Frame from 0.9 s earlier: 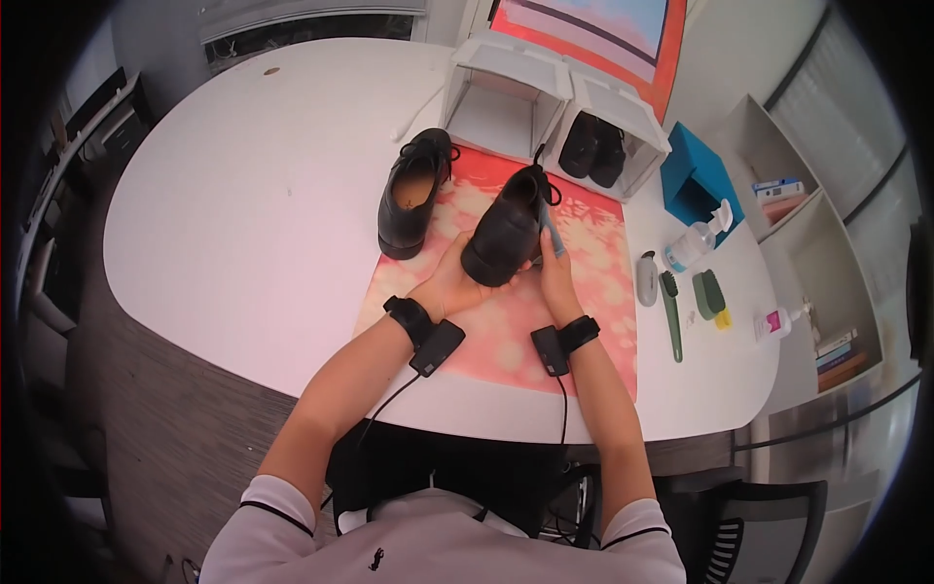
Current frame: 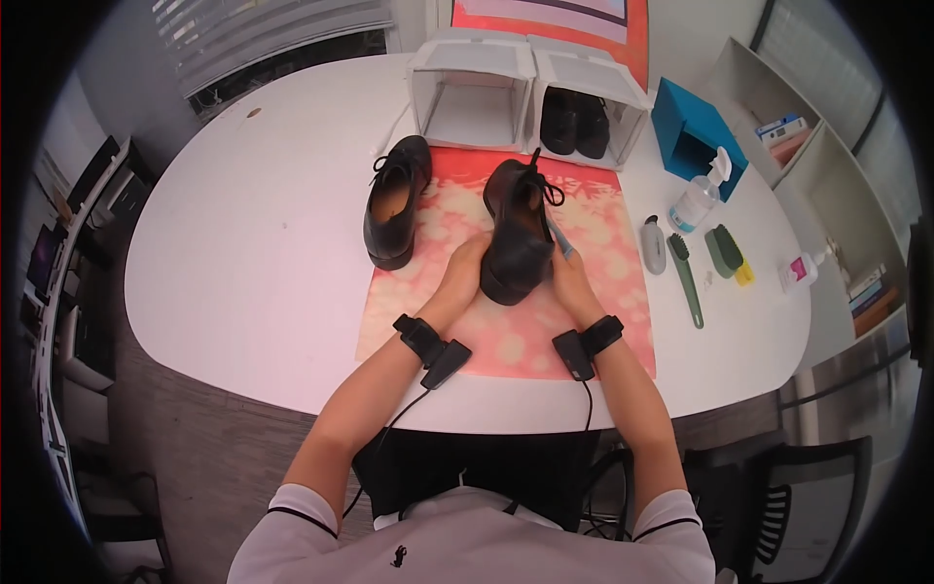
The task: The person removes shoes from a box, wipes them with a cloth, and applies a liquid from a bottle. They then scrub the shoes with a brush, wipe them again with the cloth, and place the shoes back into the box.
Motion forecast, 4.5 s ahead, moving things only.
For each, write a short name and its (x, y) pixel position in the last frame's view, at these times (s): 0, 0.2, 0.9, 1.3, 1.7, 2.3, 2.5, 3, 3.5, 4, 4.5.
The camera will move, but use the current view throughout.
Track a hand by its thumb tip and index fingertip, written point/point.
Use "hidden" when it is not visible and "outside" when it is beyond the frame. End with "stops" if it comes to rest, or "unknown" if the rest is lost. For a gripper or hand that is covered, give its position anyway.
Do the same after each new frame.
black lace-up leather shoe: (395, 201) (395, 201) (400, 201) (437, 196) (464, 216) (467, 228) stops
blue-gray cloth: (560, 239) (543, 246) (554, 286) (556, 278) (560, 283) (561, 277) (560, 279) (568, 276) (542, 273) (317, 177) (336, 218)
left hand: (482, 241)/(497, 231) (471, 245)/(477, 217) (383, 205)/(364, 189) (407, 213)/(398, 196) (457, 234)/(438, 216) (458, 244)/(435, 214) (457, 246)/(432, 208) (458, 241)/(440, 206) (534, 277)/(542, 228) (316, 189)/(308, 175) (463, 224)/(456, 226)
right hand: (547, 236)/(539, 218) (539, 243)/(534, 218) (529, 250)/(537, 276) (544, 242)/(532, 255) (550, 242)/(538, 255) (555, 238)/(540, 247) (552, 240)/(538, 253) (553, 239)/(551, 247) (546, 267)/(551, 231) (553, 235)/(568, 217) (541, 244)/(554, 218)

